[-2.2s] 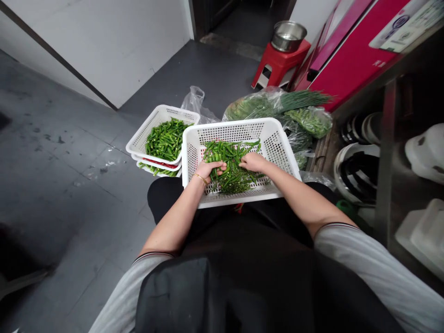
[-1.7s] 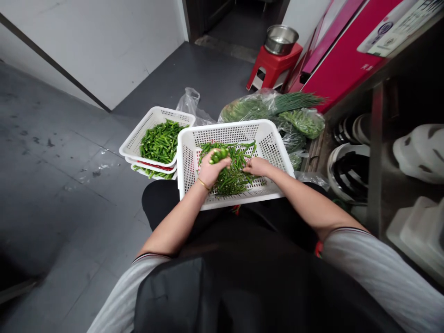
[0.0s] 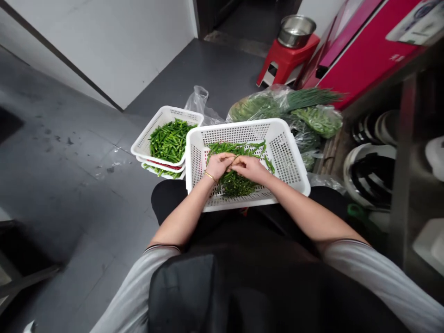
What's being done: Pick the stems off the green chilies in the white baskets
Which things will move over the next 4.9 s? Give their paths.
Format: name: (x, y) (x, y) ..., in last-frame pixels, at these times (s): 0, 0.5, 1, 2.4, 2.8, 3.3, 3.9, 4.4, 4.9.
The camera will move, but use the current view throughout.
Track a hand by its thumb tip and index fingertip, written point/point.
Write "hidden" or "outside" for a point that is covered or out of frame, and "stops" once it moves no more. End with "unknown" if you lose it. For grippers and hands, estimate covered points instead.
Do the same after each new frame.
bunch of green chilies: (230, 164) (233, 164) (227, 174) (222, 165) (232, 167) (236, 179) (232, 163) (213, 168) (223, 167)
left hand: (240, 159)/(237, 158) (243, 157)/(238, 158) (234, 174)/(230, 170) (227, 148)/(226, 155) (249, 168)/(242, 170) (247, 175)/(245, 174) (245, 158)/(238, 162) (219, 164)/(220, 163) (239, 170)/(229, 173)
right hand: (231, 166)/(237, 169) (239, 151)/(239, 168) (244, 171)/(246, 168) (251, 173)/(254, 173) (252, 178)/(257, 176) (257, 184)/(255, 181) (240, 169)/(244, 175) (230, 191)/(233, 186) (232, 170)/(233, 169)

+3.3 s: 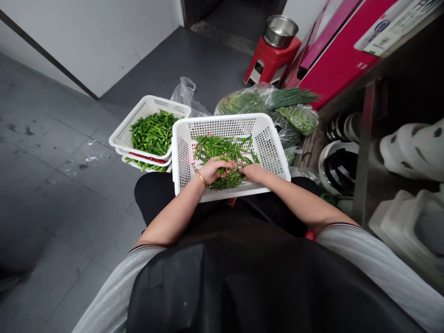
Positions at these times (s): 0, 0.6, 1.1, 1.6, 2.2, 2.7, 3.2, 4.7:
bunch of green chilies: (222, 170) (218, 155) (199, 160) (209, 159) (214, 169) (211, 168) (215, 165) (222, 164)
left hand: (233, 166)/(231, 166) (231, 150)/(225, 154) (206, 156)/(206, 155) (225, 161)/(215, 165) (223, 161)/(224, 162) (222, 162)/(220, 164) (227, 162)/(221, 165) (230, 154)/(226, 159)
right hand: (243, 177)/(241, 174) (227, 161)/(230, 167) (217, 184)/(220, 179) (219, 161)/(220, 162) (243, 167)/(244, 164) (241, 168)/(240, 166) (238, 161)/(238, 162) (229, 167)/(235, 173)

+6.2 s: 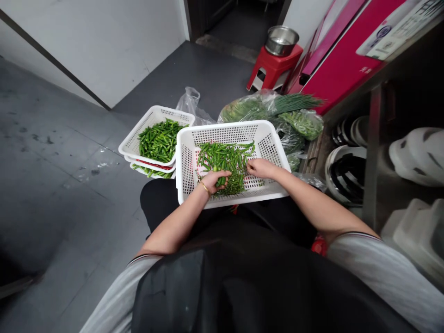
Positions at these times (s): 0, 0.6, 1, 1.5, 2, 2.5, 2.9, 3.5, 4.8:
bunch of green chilies: (221, 181) (223, 176) (216, 178) (198, 158) (205, 168) (190, 174) (201, 167) (197, 173) (163, 158)
left hand: (230, 172)/(227, 173) (236, 173)/(228, 174) (223, 167)/(218, 171) (210, 160)/(208, 155) (214, 160)/(211, 160) (197, 167)/(196, 166) (214, 170)/(212, 168) (208, 168)/(206, 164) (169, 148)/(168, 146)
right hand: (251, 170)/(249, 170) (233, 176)/(234, 173) (223, 182)/(228, 188) (214, 153)/(214, 154) (213, 167)/(216, 175) (219, 170)/(216, 168) (211, 161)/(212, 164) (215, 168)/(218, 170) (221, 169)/(224, 171)

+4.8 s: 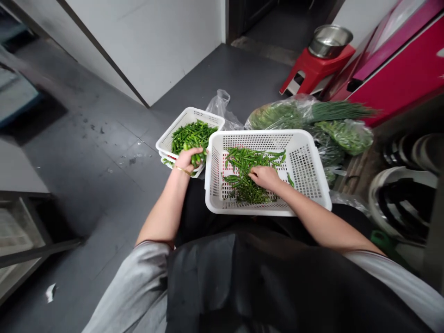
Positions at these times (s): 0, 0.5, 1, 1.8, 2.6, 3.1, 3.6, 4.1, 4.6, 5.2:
bunch of green chilies: hidden hidden hidden (228, 176) (246, 173) (232, 175) (241, 171) (228, 177) (238, 170) (239, 178)
left hand: (204, 148)/(202, 147) (197, 137)/(196, 139) (238, 165)/(236, 168) (233, 168)/(231, 170) (251, 177)/(244, 176) (237, 168)/(236, 173) (255, 172)/(246, 175) (240, 170)/(233, 173) (249, 176)/(244, 173) (249, 184)/(245, 185)
right hand: (249, 174)/(251, 176) (256, 169)/(255, 167) (254, 182)/(251, 181) unknown

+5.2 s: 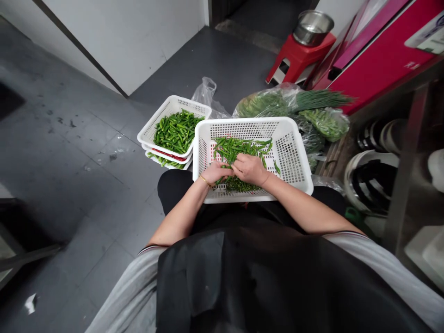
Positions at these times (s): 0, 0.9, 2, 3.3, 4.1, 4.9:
bunch of green chilies: (226, 168) (221, 168) (213, 160) (213, 164) (208, 164) (240, 159)
left hand: (237, 173)/(233, 175) (234, 167)/(227, 165) (224, 164)/(219, 160) (225, 158)/(219, 158) (215, 153)/(213, 154) (253, 152)/(247, 151)
right hand: (233, 163)/(237, 168) (234, 169)/(238, 169) (226, 169)/(226, 167) (229, 168)/(232, 172) (219, 154)/(219, 158) (250, 139)/(249, 141)

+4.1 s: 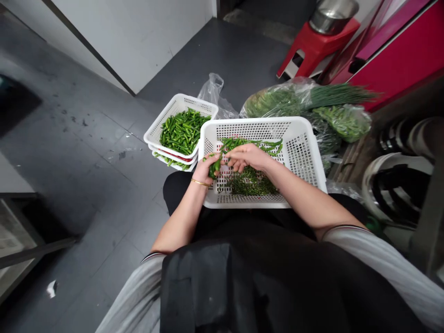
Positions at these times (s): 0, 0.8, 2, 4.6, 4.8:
bunch of green chilies: (214, 167) (248, 163) (237, 167) hidden hidden
left hand: (222, 157)/(220, 157) (263, 156)/(257, 155) (248, 160)/(241, 157) unknown
right hand: (226, 157)/(226, 160) (260, 141)/(258, 143) (266, 150)/(266, 154) (267, 183)/(269, 181) (267, 174)/(270, 177)

